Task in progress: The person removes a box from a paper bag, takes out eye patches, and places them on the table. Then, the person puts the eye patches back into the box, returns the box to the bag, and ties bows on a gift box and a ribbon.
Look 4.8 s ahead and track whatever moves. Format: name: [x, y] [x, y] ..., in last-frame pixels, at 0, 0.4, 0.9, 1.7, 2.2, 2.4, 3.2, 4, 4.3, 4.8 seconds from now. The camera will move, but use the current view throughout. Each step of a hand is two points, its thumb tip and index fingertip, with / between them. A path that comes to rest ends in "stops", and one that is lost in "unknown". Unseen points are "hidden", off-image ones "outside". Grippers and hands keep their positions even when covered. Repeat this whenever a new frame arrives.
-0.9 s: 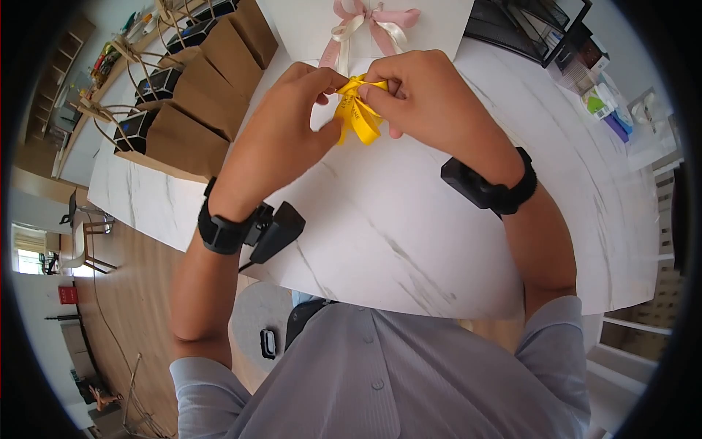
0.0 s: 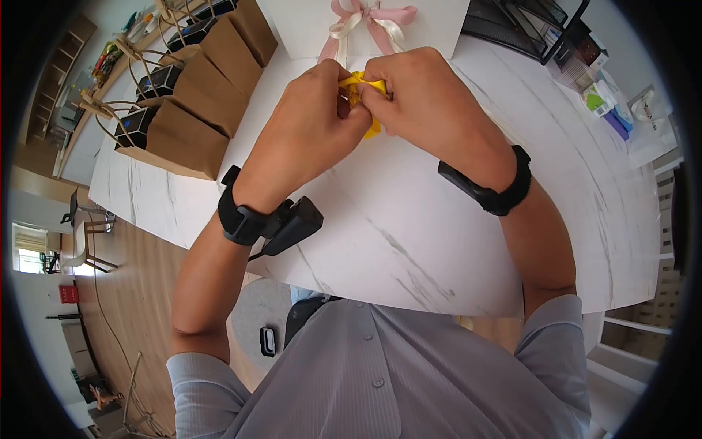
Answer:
yellow ribbon bow: [360, 97] [358, 94] [356, 105] [357, 110] [360, 113] [355, 109] [359, 147] [355, 144] [355, 142] [355, 151]
left hand: [358, 103]/[345, 91] [341, 96]/[347, 77] [329, 114]/[335, 104] [340, 118]/[339, 104] [356, 114]/[355, 88] [350, 115]/[346, 90] [336, 156]/[330, 139] [325, 207]/[342, 174] [331, 229]/[351, 176] [331, 237]/[346, 184]
right hand: [371, 91]/[382, 96] [376, 85]/[390, 86] [377, 87]/[384, 87] [378, 90]/[376, 99] [373, 103]/[367, 108] [373, 102]/[355, 95] [380, 116]/[366, 100] [390, 212]/[377, 168] [399, 229]/[376, 185] [402, 213]/[390, 172]

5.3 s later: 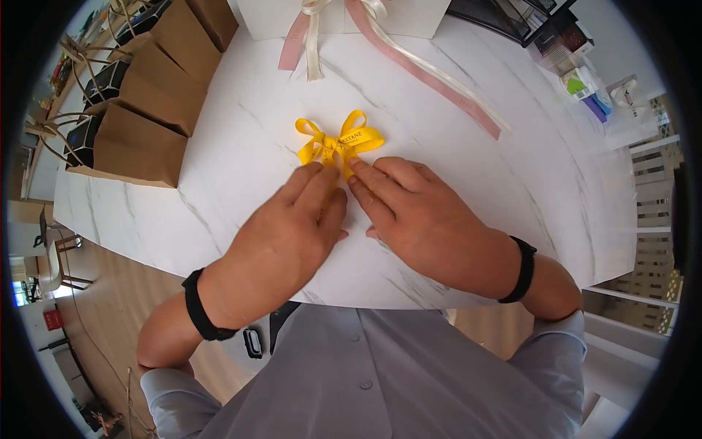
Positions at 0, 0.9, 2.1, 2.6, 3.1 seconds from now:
yellow ribbon bow: [336, 147] [327, 159] [319, 177] [315, 174] [362, 156]
left hand: [329, 233]/[345, 188] [320, 244]/[339, 186] [313, 264]/[309, 238] [289, 207]/[271, 193] [323, 156]/[323, 143]
right hand: [382, 224]/[362, 181] [401, 195]/[387, 170] [369, 176]/[341, 153] [352, 245]/[347, 235] [414, 177]/[409, 170]

